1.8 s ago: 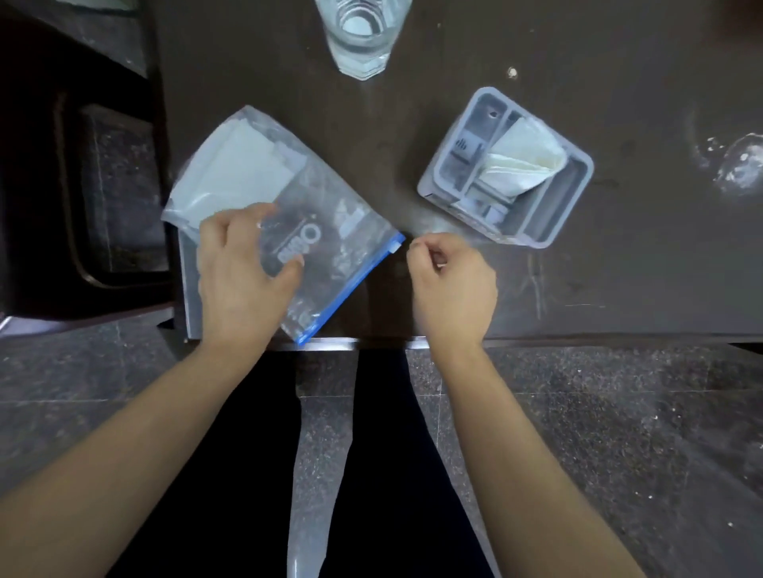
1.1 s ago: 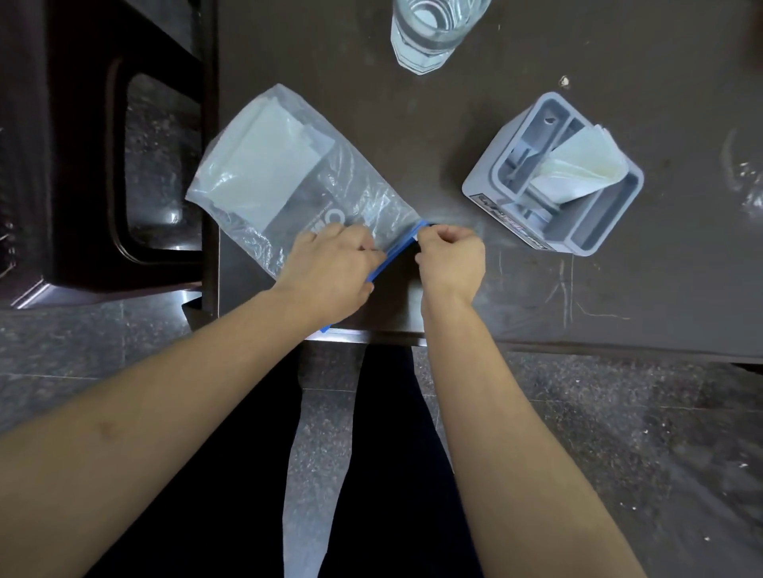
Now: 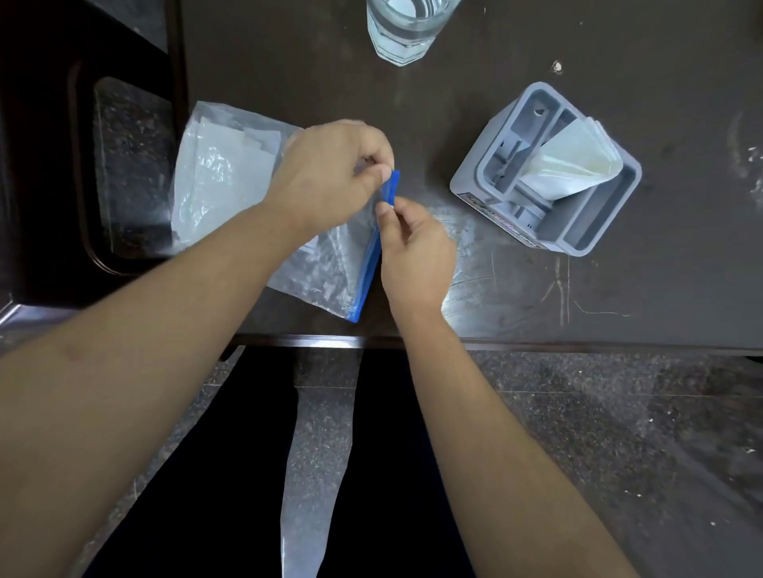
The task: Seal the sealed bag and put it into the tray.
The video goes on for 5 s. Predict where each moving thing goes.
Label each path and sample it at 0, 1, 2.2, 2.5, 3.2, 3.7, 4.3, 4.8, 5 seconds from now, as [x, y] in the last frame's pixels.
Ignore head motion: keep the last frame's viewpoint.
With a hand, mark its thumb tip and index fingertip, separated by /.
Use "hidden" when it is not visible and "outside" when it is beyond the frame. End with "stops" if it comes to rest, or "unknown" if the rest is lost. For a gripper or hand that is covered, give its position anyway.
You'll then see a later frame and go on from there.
clear zip bag with blue seal and white tissues: [284, 212] [330, 252] [341, 268] [345, 276] [334, 267] [325, 274] [322, 289] [335, 266] [338, 266]
left hand: [381, 156]/[387, 164] [316, 155]/[321, 153] [281, 178]/[302, 176] [287, 196]/[298, 192] [289, 199]/[289, 199] [293, 183]/[297, 185] [282, 211]/[290, 205] [291, 220]/[289, 217] [313, 243]/[298, 213]
right hand: [386, 204]/[378, 204] [449, 229]/[436, 222] [443, 235]/[433, 230] [422, 223]/[427, 219] [446, 239]/[437, 243] [429, 266]/[420, 237] [400, 286]/[410, 275] [424, 280]/[412, 262] [397, 238]/[414, 249]

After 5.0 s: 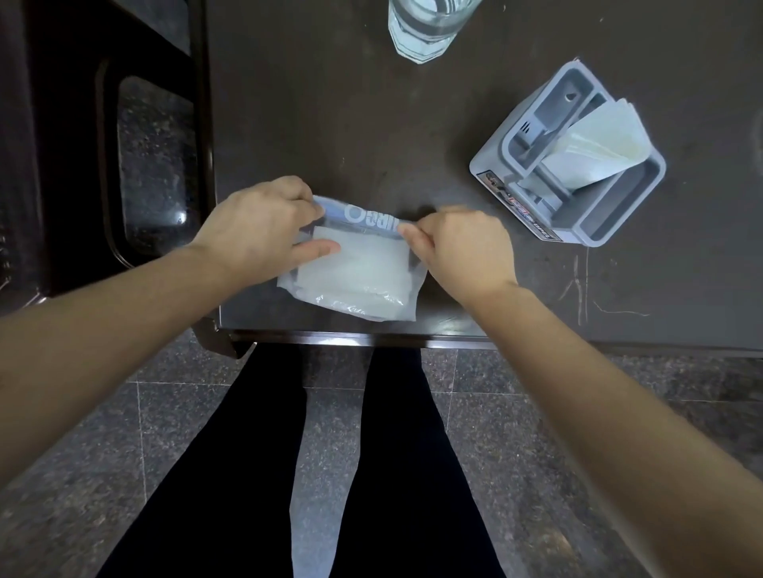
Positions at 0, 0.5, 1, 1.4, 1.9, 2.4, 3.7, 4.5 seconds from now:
clear zip bag with blue seal and white tissues: [355, 262] [352, 271] [379, 179] [375, 206] [356, 261] [355, 252] [358, 149] [362, 205]
left hand: [331, 240]/[317, 210] [336, 246]/[313, 202] [344, 141]/[346, 129] [323, 249]/[330, 240] [365, 254]/[340, 164] [365, 254]/[341, 164] [280, 169]/[251, 150] [313, 191]/[298, 179]
right hand: [415, 235]/[431, 246] [407, 235]/[403, 248] [449, 173]/[434, 163] [404, 272]/[401, 242] [358, 219]/[393, 158] [362, 217]/[400, 159] [438, 184]/[461, 164] [405, 218]/[437, 216]

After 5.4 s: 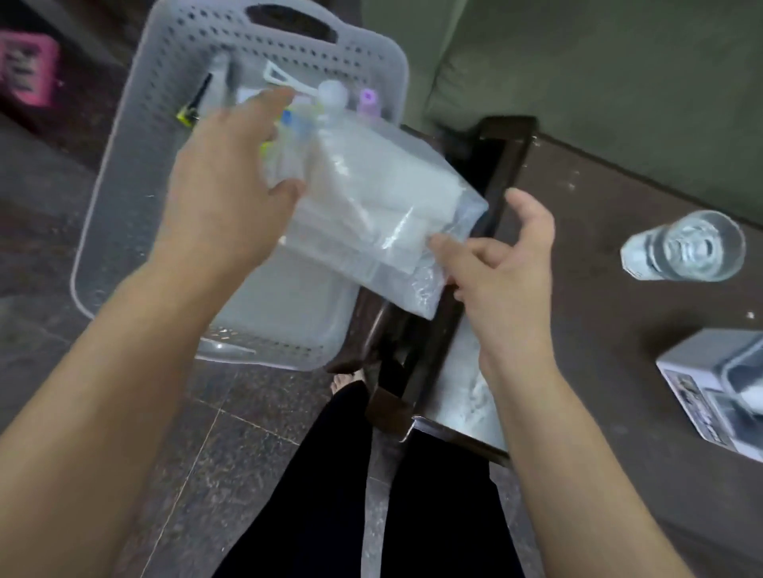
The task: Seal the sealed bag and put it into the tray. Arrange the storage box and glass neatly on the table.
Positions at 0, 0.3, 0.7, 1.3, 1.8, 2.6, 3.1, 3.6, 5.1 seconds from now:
clear zip bag with blue seal and white tissues: [372, 209] [246, 240] [244, 242] [264, 258] hidden hidden hidden hidden hidden
gray compartment storage box with tissue: [721, 391] [721, 391] [721, 391] [721, 391] [721, 391] [762, 367] outside outside outside
clear drinking glass: [685, 248] [685, 248] [685, 248] [685, 248] [685, 248] [685, 248] [685, 248] [692, 250] [751, 358]
left hand: [283, 178]/[276, 87] [193, 236]/[186, 171] [261, 244]/[249, 202] [337, 217]/[320, 176] [646, 342]/[647, 291] outside [742, 306]/[743, 230] [711, 281]/[720, 209] [746, 393]/outside
right hand: [425, 233]/[474, 191] [327, 254]/[317, 225] [274, 257]/[276, 207] [393, 230]/[404, 179] [755, 375]/[755, 348] outside outside outside outside

